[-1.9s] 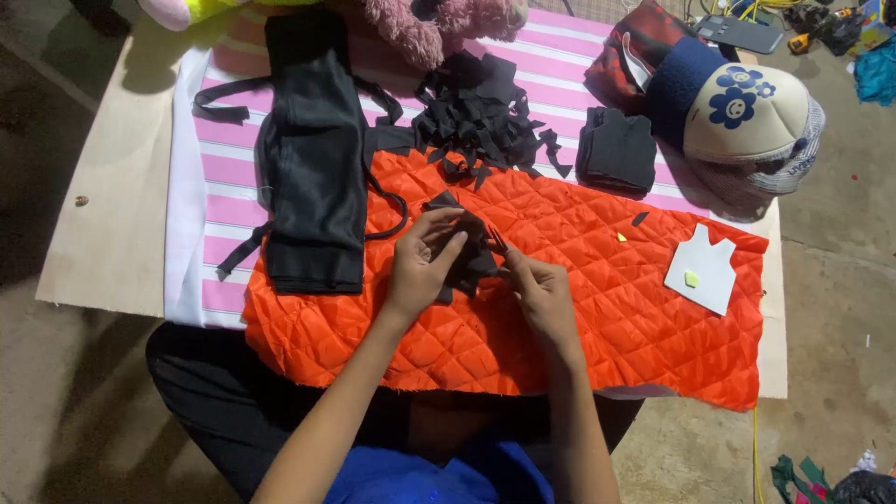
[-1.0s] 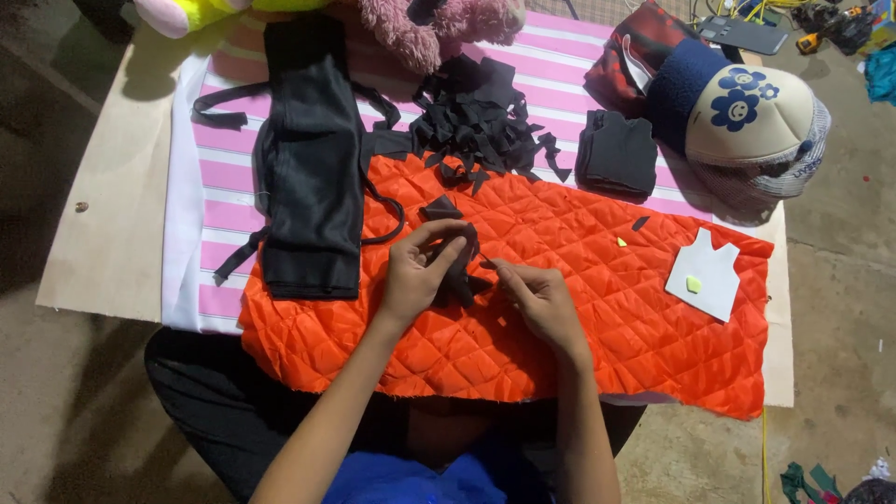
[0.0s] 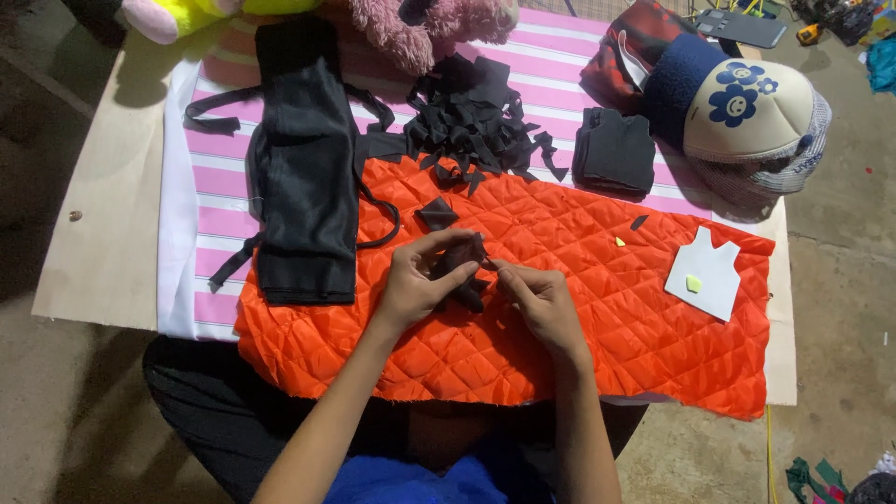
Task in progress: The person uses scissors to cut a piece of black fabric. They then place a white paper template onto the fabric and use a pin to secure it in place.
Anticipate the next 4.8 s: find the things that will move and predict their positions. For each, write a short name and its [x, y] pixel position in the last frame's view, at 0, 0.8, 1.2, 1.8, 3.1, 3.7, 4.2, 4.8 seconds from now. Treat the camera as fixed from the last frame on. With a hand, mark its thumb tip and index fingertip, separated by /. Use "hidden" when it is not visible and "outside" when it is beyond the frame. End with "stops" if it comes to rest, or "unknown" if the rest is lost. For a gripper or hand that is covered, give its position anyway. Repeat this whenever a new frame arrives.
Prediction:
small thread snips: [490, 265] [491, 263] [491, 263] [492, 262] [515, 265] [533, 255] stops
left hand: [480, 267]/[472, 229] [482, 268]/[473, 229] [485, 271]/[478, 232] [487, 274]/[479, 235] [479, 272]/[483, 228] [477, 273]/[478, 235] [467, 259]/[467, 230] [459, 249]/[463, 240]
right hand: [499, 270]/[508, 312] [498, 268]/[482, 279] [499, 268]/[485, 262] [500, 272]/[488, 262] [485, 274]/[488, 260] [498, 261]/[500, 254] [510, 265]/[509, 264] [502, 267]/[503, 265]

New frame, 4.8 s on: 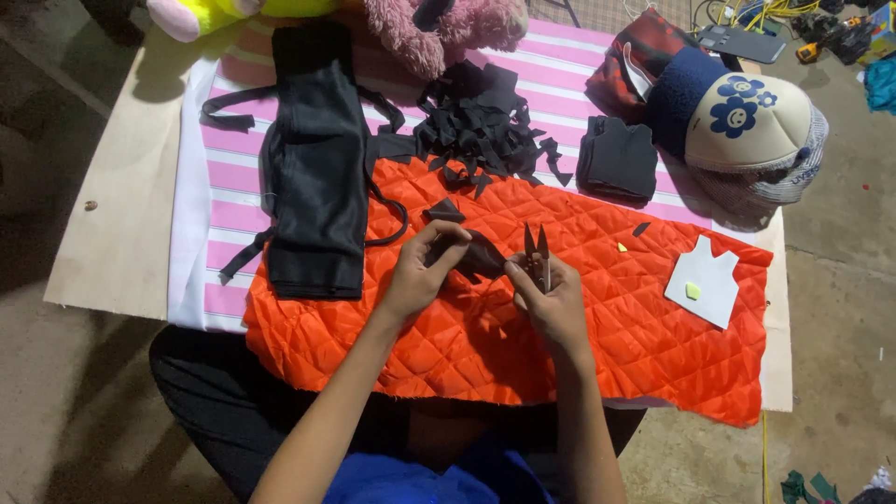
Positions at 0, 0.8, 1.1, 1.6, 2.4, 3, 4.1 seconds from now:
small thread snips: [539, 258] [529, 252] [506, 266] [490, 265] stops
small black fabric piece: [476, 256] [454, 245] [444, 238] [454, 247] stops
left hand: [467, 249]/[472, 240] [474, 261]/[469, 223] [462, 245]/[453, 204] [473, 264]/[466, 220] [473, 270]/[470, 227] stops
right hand: [510, 267]/[510, 265] [506, 256]/[503, 254] [500, 264]/[481, 270] [498, 265]/[494, 306] [496, 269]/[501, 315] stops

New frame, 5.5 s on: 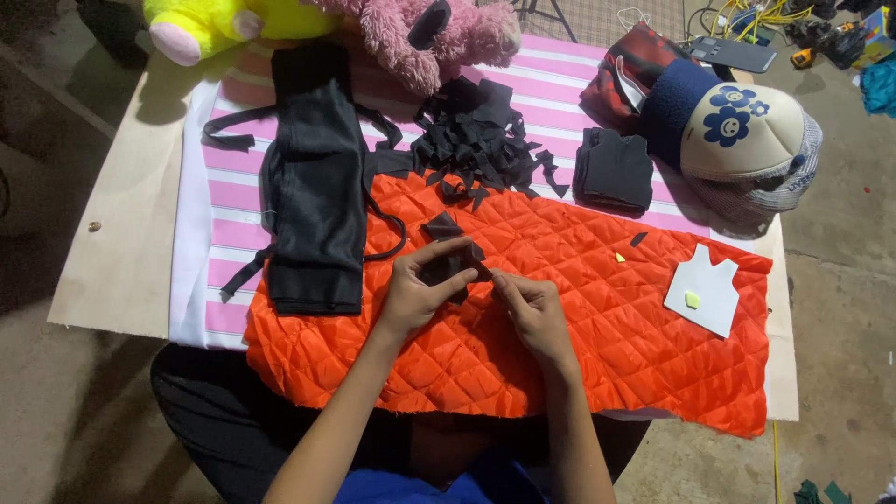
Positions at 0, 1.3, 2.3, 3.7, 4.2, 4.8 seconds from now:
left hand: [484, 279]/[473, 240] [462, 259]/[463, 252] [472, 263]/[467, 239] [472, 260]/[467, 233] [478, 271]/[475, 242] [478, 273]/[474, 242]
right hand: [499, 282]/[482, 284] [506, 262]/[506, 309] [494, 272]/[493, 309] [490, 269]/[495, 313] [487, 273]/[498, 319] [489, 279]/[478, 272]

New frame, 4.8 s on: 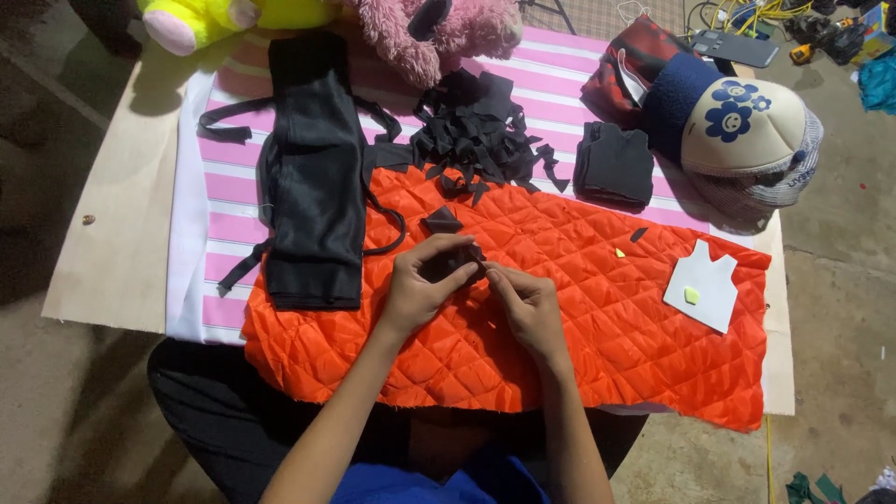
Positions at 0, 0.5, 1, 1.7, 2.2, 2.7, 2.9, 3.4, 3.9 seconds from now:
right hand: [490, 276]/[480, 269] [492, 274]/[481, 264] [493, 275]/[482, 264] [494, 273]/[480, 270] [499, 266]/[501, 307] [498, 259]/[507, 306] [498, 262]/[508, 307] [501, 274]/[485, 279] [497, 274]/[484, 273]

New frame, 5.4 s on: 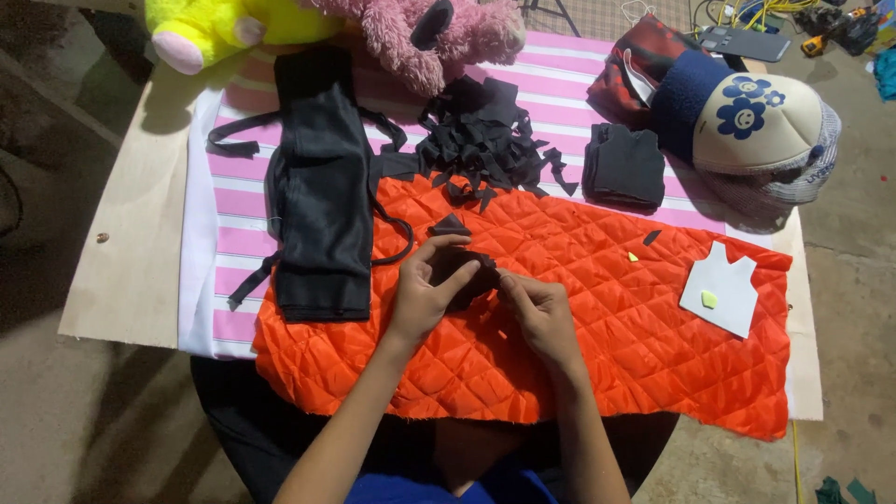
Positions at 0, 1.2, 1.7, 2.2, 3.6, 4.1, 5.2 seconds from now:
small thread snips: [500, 276] [501, 275] [503, 275] [524, 261] [523, 154] [540, 152] [560, 147]
small black fabric piece: [469, 277] [473, 278] [474, 277] [473, 274] [478, 170] [481, 163] [491, 174]
left hand: [484, 267]/[473, 239] [489, 268]/[478, 241] [490, 272]/[480, 243] [475, 257]/[466, 234] [484, 175]/[477, 140] [486, 171]/[474, 133] [481, 179]/[476, 137]
right hand: [503, 282]/[488, 278] [505, 280]/[490, 273] [509, 279]/[493, 275] [536, 262]/[524, 295] [503, 161]/[499, 161] [507, 163]/[513, 151] [517, 155]/[530, 159]

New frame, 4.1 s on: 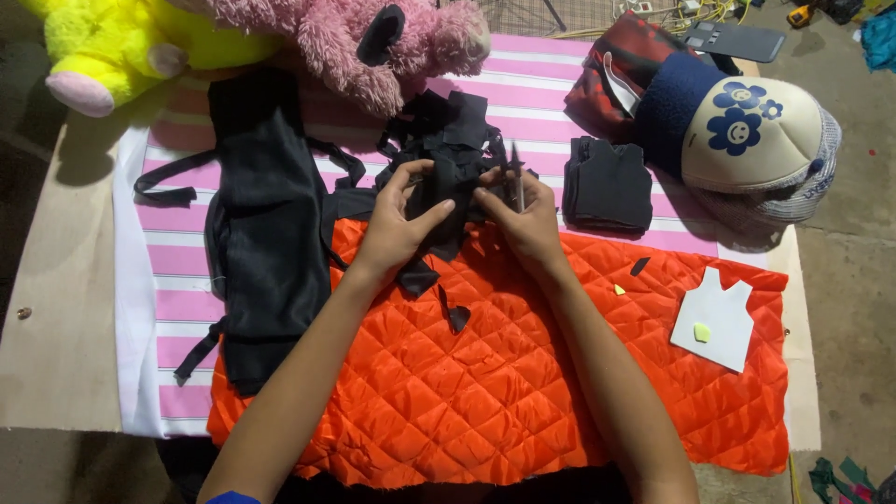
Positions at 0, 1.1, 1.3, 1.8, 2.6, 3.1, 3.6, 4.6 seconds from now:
small thread snips: [514, 182] [535, 177] [527, 180] [513, 193] [533, 173] [525, 184] [516, 188] [471, 207]
small black fabric piece: [448, 199] [460, 212] [453, 199] [461, 224] [459, 213] [460, 211] [453, 223] [432, 218]
left hand: [453, 209]/[438, 166] [449, 218]/[440, 171] [429, 195]/[423, 164] [466, 221]/[454, 172] [465, 219]/[444, 164] [453, 205]/[459, 181] [461, 218]/[467, 204] [454, 201]/[444, 174]
right hand: [478, 196]/[483, 182] [488, 187]/[503, 192] [489, 197]/[500, 194] [469, 210]/[483, 204] [493, 187]/[501, 180] [490, 193]/[496, 187] [476, 200]/[482, 191] [484, 193]/[478, 236]

